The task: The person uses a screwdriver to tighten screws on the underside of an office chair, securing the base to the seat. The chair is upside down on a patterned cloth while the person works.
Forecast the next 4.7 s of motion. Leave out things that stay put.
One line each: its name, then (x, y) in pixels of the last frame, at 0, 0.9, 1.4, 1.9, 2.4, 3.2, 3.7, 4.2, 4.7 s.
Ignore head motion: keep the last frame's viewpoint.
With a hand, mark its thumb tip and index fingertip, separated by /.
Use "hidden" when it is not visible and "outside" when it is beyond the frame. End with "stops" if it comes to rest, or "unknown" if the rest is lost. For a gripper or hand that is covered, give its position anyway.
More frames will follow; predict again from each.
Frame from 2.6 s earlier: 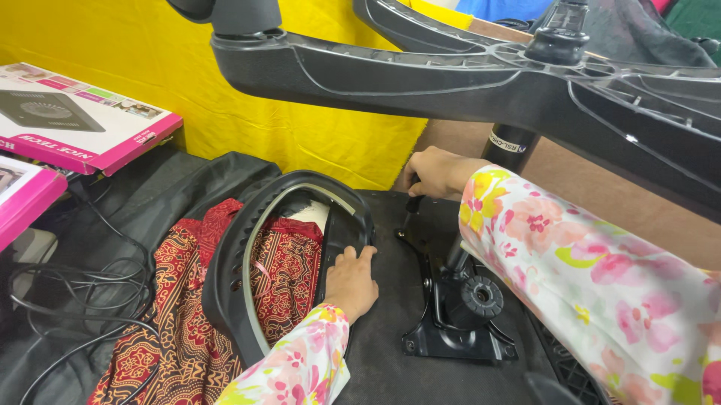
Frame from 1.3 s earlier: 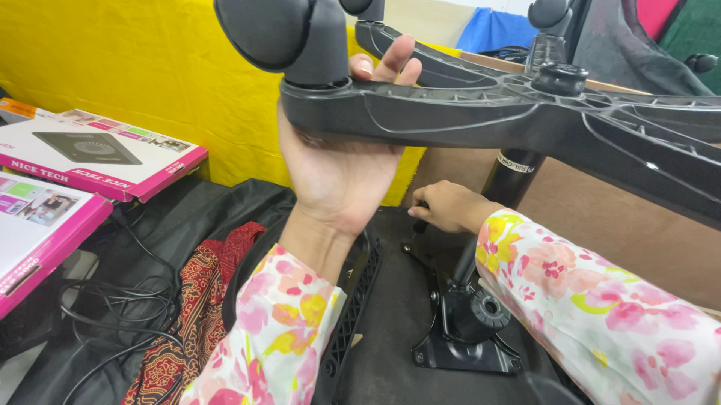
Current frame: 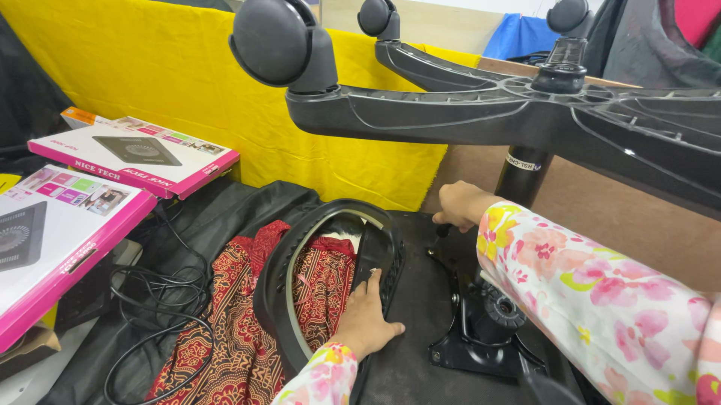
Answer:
left hand: (400, 331)/(373, 271) (389, 329)/(367, 286) (389, 330)/(369, 285) (388, 331)/(370, 287) (389, 330)/(369, 287) (370, 269)/(374, 305) (377, 286)/(374, 307) (375, 289)/(366, 306) (372, 292)/(362, 304)
right hand: (436, 220)/(457, 219) (442, 222)/(466, 226) (458, 235)/(443, 222) (452, 234)/(461, 223) (447, 243)/(456, 225) (452, 240)/(459, 227) (455, 235)/(462, 225) (459, 252)/(449, 243) (457, 251)/(449, 239)

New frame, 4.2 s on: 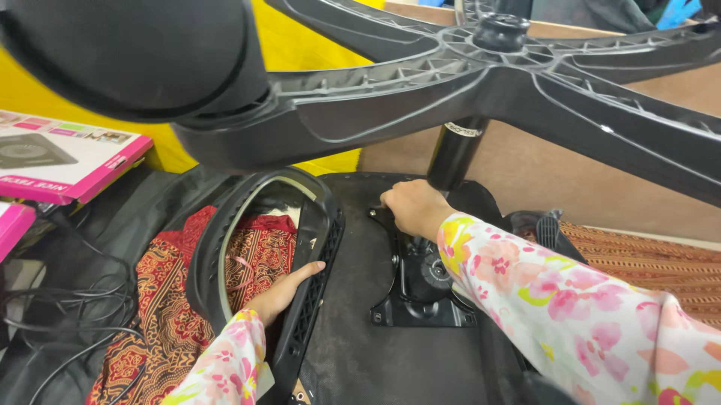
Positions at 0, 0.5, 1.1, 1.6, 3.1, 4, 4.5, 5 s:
black-handled screwdriver: (385, 205) (387, 204) (387, 200) (382, 194) (387, 190) (383, 189) stops
left hand: (319, 265)/(315, 279) (318, 267)/(313, 277) (314, 263)/(320, 279) (317, 264)/(322, 284) (315, 268)/(320, 294) (315, 264)/(324, 287) stops
right hand: (399, 214)/(390, 206) (398, 214)/(389, 202) (391, 203)/(399, 190) (387, 198)/(387, 174) (390, 180)/(392, 170) (391, 188)/(383, 177) (375, 178)/(386, 168) (387, 185)/(382, 172)

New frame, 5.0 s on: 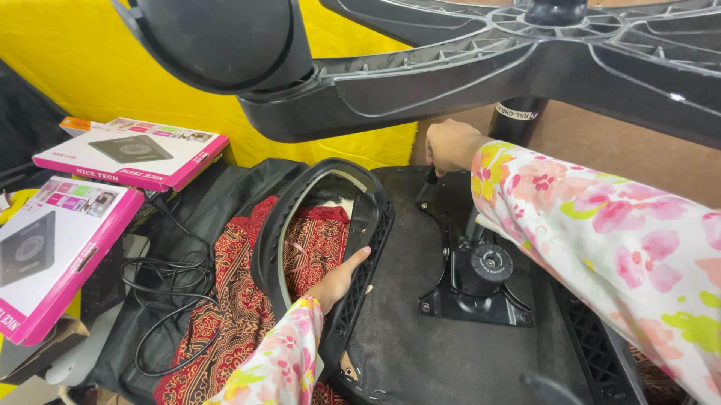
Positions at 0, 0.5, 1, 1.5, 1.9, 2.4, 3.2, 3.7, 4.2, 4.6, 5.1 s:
right hand: (441, 175)/(435, 163) (435, 174)/(439, 165) (431, 170)/(444, 162) (442, 177)/(451, 162) (437, 181)/(445, 162) (424, 157)/(452, 167) (425, 162)/(448, 157) (435, 172)/(425, 152) (428, 163)/(447, 167) (440, 175)/(431, 169) (444, 176)/(437, 168)

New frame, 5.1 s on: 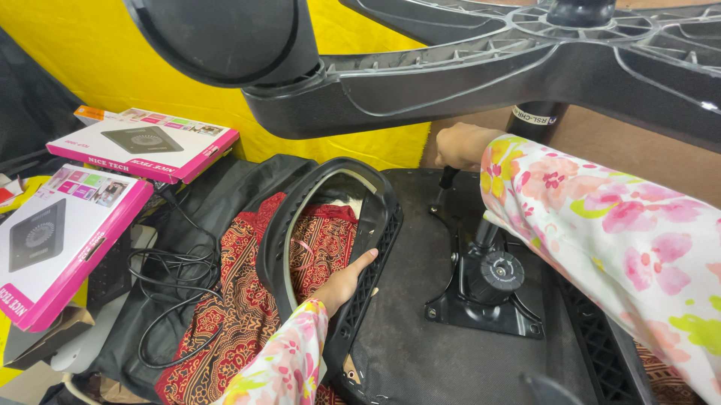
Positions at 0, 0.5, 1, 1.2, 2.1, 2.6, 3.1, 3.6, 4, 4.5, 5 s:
right hand: (454, 178)/(448, 169) (450, 177)/(444, 167) (448, 178)/(442, 165) (448, 177)/(443, 164) (441, 173)/(452, 166) (437, 176)/(458, 168) (445, 180)/(437, 166) (443, 172)/(442, 167) (443, 180)/(448, 161) (444, 182)/(432, 167) (445, 170)/(458, 174)

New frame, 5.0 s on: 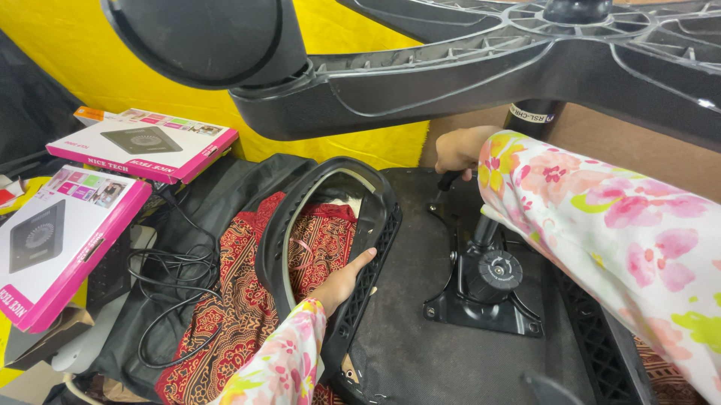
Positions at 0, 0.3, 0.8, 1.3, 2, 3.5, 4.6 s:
right hand: (440, 168)/(453, 172) (442, 175)/(432, 167) (450, 177)/(445, 166) (431, 174)/(444, 157) (430, 169)/(433, 151) (429, 169)/(457, 158) (439, 174)/(428, 157)

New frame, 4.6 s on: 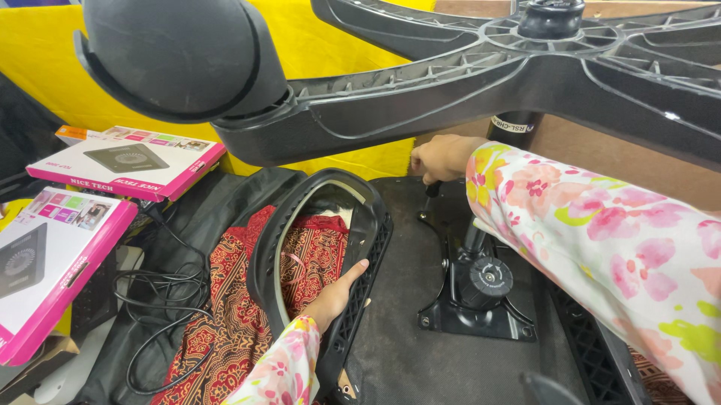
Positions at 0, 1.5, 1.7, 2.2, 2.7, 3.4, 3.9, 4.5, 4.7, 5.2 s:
left hand: (364, 263)/(373, 285) (365, 264)/(374, 288) (363, 264)/(372, 287) (365, 265)/(370, 285) (365, 265)/(365, 282) (365, 264)/(364, 284) (364, 265)/(369, 285) (363, 264)/(369, 285) (363, 264)/(369, 285) (367, 265)/(339, 288)
right hand: (429, 185)/(419, 168) (426, 176)/(442, 183) (428, 190)/(417, 176) (418, 175)/(446, 183) (429, 192)/(417, 174) (442, 192)/(430, 190) (434, 180)/(447, 181) (426, 195)/(419, 179) (417, 178)/(444, 181) (444, 182)/(432, 184)

